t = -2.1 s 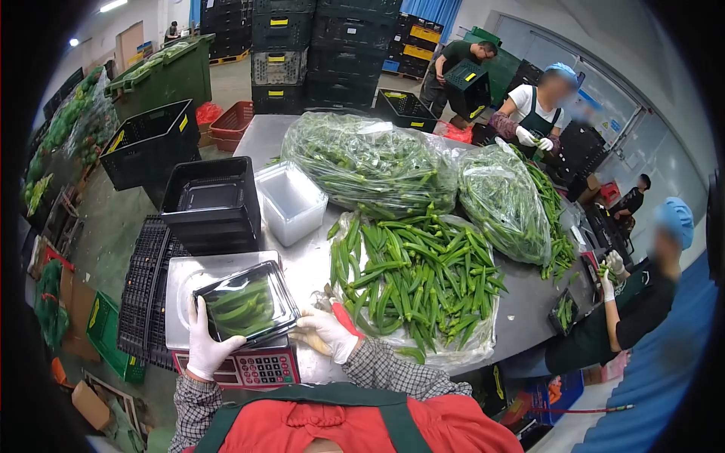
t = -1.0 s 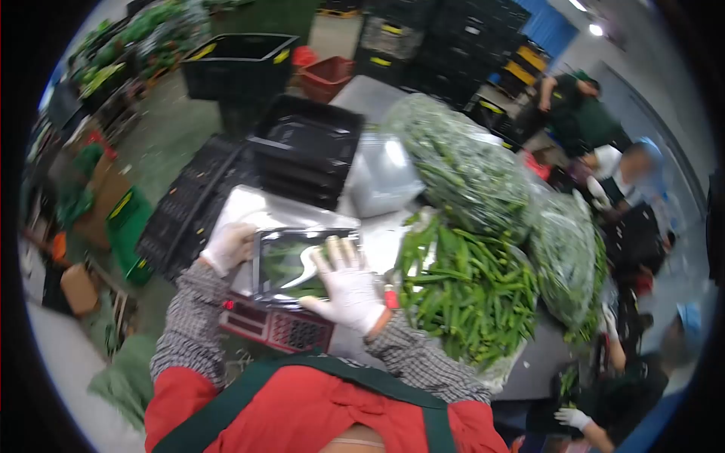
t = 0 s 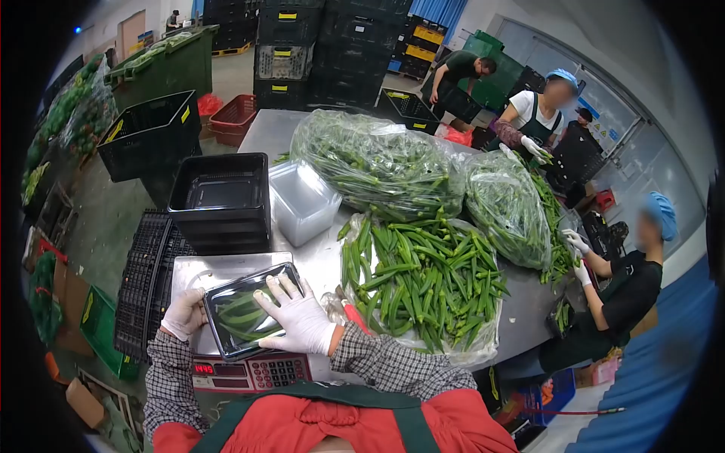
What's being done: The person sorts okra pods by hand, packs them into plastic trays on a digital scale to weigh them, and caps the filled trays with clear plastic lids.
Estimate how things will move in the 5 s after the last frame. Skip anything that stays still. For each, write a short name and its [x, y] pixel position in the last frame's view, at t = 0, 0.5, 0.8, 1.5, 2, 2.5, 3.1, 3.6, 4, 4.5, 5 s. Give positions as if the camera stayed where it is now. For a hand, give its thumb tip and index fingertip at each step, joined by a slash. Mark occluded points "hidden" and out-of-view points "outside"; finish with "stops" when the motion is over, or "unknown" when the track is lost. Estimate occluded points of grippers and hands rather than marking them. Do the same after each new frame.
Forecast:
left hand: [203, 286]/[217, 285] [202, 287]/[211, 292] [239, 308]/[223, 272] [277, 276]/[263, 216] [322, 221]/[311, 178] [344, 139]/[355, 147] [478, 194]/[477, 190] [393, 246]/[392, 251] [400, 262]/[396, 276] [184, 256]/[191, 266] [154, 315]/[164, 318]
right hand: [266, 341]/[262, 291] [265, 339]/[260, 291] [267, 339]/[261, 290] [514, 201]/[507, 198] [508, 179]/[497, 177] [543, 205]/[533, 205] [521, 209]/[519, 207] [454, 309]/[446, 310] [518, 233]/[513, 227] [359, 320]/[352, 314] [343, 319]/[334, 316]

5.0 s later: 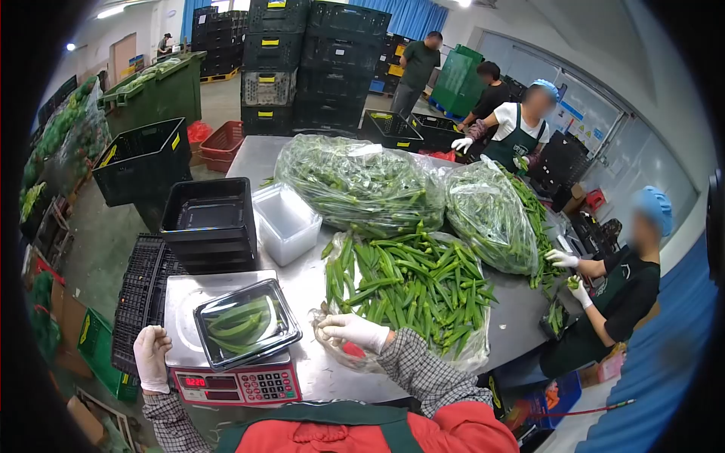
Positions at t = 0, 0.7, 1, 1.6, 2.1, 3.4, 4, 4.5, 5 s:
okra tray with clear lid: [246, 324] [246, 324] [246, 324] [245, 323] [280, 326] [519, 313] stops
black plastic tray: [207, 206] [207, 206] [207, 206] [207, 206] [207, 206] [195, 196] [213, 329] stops
left hand: [149, 326]/[158, 330] [157, 335]/[161, 333] [145, 347]/[150, 345] [205, 360]/[212, 354] [239, 365]/[243, 362] [241, 240]/[223, 236] [398, 334]/[391, 322] [396, 289]/[402, 290] [393, 287]/[397, 285]
right hand: [324, 331]/[317, 329] [326, 329]/[318, 326] [326, 319]/[323, 319] [276, 311]/[272, 307] [321, 316]/[308, 310] [516, 332]/[520, 327] [432, 282]/[434, 280] [427, 285]/[431, 276] [413, 273]/[418, 263]

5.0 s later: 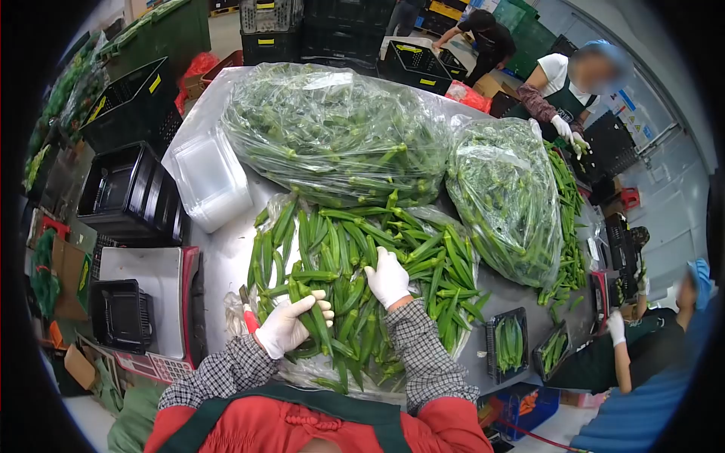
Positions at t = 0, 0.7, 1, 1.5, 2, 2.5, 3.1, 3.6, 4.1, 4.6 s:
bunch of okra pods: [310, 314] [308, 314] [298, 313] [306, 319] [293, 320] [283, 308] [291, 319] [298, 312] [294, 310] [278, 308]
left hand: [310, 298]/[321, 294] [305, 299]/[313, 291] [291, 296]/[301, 289] [299, 303]/[310, 296] [287, 306]/[299, 299] [279, 298]/[291, 286] [283, 302]/[295, 294] [292, 296]/[302, 286] [286, 291]/[298, 286] [273, 294]/[285, 282]
right hand: [368, 267]/[380, 252] [330, 310]/[332, 292] [359, 271]/[372, 261] [352, 264]/[368, 256] [385, 263]/[382, 262] [420, 272]/[412, 270] [377, 258]/[380, 252] [353, 253]/[368, 254] [298, 284]/[298, 276] [352, 229]/[360, 220]

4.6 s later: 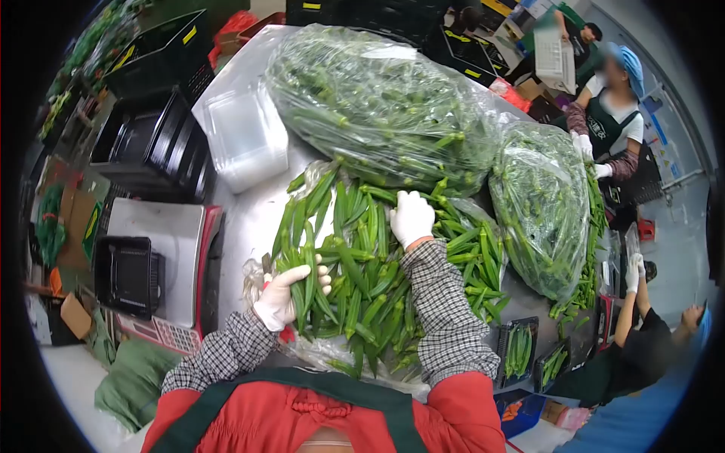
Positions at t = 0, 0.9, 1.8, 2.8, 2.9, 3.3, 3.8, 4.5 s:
bunch of okra pods: [304, 283] [297, 285] [296, 301] [123, 273] [128, 273] stops
small bunch of okra pods: hidden hidden hidden hidden hidden hidden [352, 256] [393, 238]
left hand: [304, 269]/[318, 257] [293, 278]/[307, 266] [279, 290]/[300, 275] [89, 281]/[96, 269] [95, 301]/[105, 290] [95, 331]/[96, 306] [228, 327]/[242, 320] [274, 300]/[285, 295]
right hand: [393, 210]/[402, 202] [406, 212]/[412, 204] [387, 234]/[395, 217] [122, 285]/[115, 272] [127, 275]/[119, 266] [312, 239]/[307, 231] [342, 279]/[353, 273] [386, 248]/[394, 242]

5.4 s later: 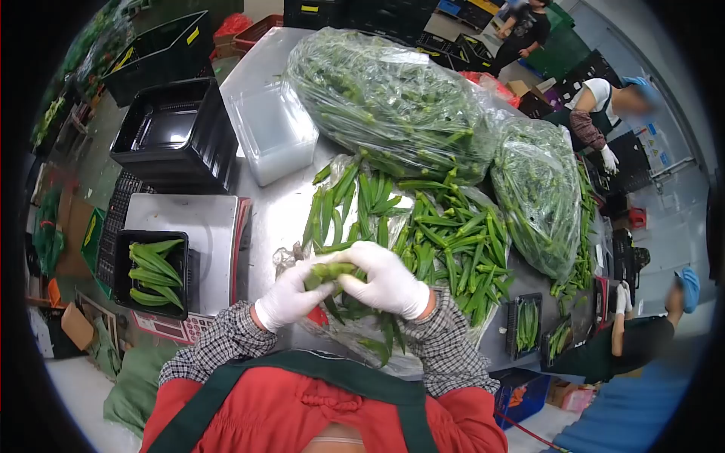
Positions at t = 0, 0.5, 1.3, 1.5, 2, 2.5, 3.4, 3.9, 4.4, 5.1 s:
small bunch of okra pods: [333, 273] [239, 270] [154, 263] stops
left hand: [331, 283]/[339, 259] [242, 320]/[235, 277] [83, 314]/[79, 299] [121, 310]/[124, 297] [175, 324]/[183, 318] [183, 332]/[194, 329] [196, 333]/[207, 328] [184, 354]/[190, 345] [184, 363]/[191, 354] [174, 351]/[182, 345]
right hand: [344, 277]/[337, 258] [231, 324]/[216, 275] [314, 265]/[320, 248] [327, 299]/[340, 284] [341, 273]/[364, 258] [345, 273]/[368, 255] [361, 256]/[376, 241] [366, 263]/[381, 256] [389, 246]/[396, 240] [359, 246]/[371, 240]

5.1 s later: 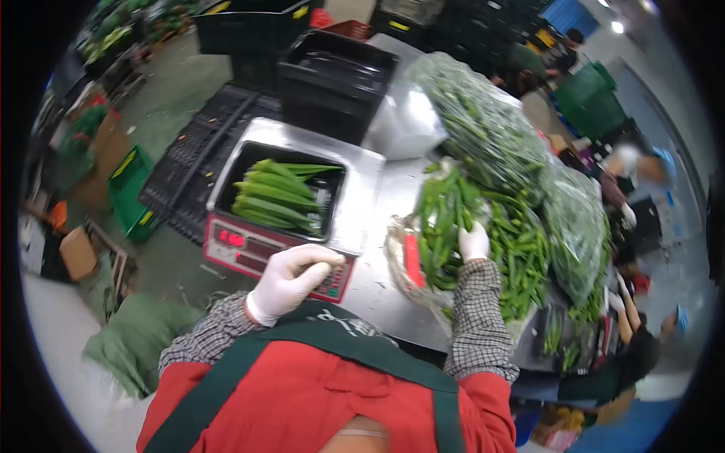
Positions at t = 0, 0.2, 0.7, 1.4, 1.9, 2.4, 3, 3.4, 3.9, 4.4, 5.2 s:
pair of okra pods: [466, 217] [461, 219] [371, 195] [276, 162] [289, 167] stops
single okra pod: hidden hidden hidden hidden hidden hidden hidden [439, 243] [394, 176] [264, 178] [264, 178]
left hand: [324, 267]/[336, 262] [194, 186]/[210, 177] [333, 208]/[343, 192] [231, 142]/[242, 126] [191, 149]/[193, 130] [211, 167]/[214, 152] [212, 183]/[216, 167] [216, 184]/[222, 167] [196, 186]/[199, 171] [165, 216]/[164, 202] [187, 179]/[187, 163]
right hand: [462, 228]/[468, 226] [459, 231]/[464, 226] [374, 219]/[369, 205] [279, 181]/[283, 152] [421, 188]/[423, 178] [424, 260]/[431, 251] [429, 256]/[444, 248] [427, 262]/[435, 256] [401, 199]/[400, 187] [284, 190]/[298, 183] [416, 203]/[420, 195]

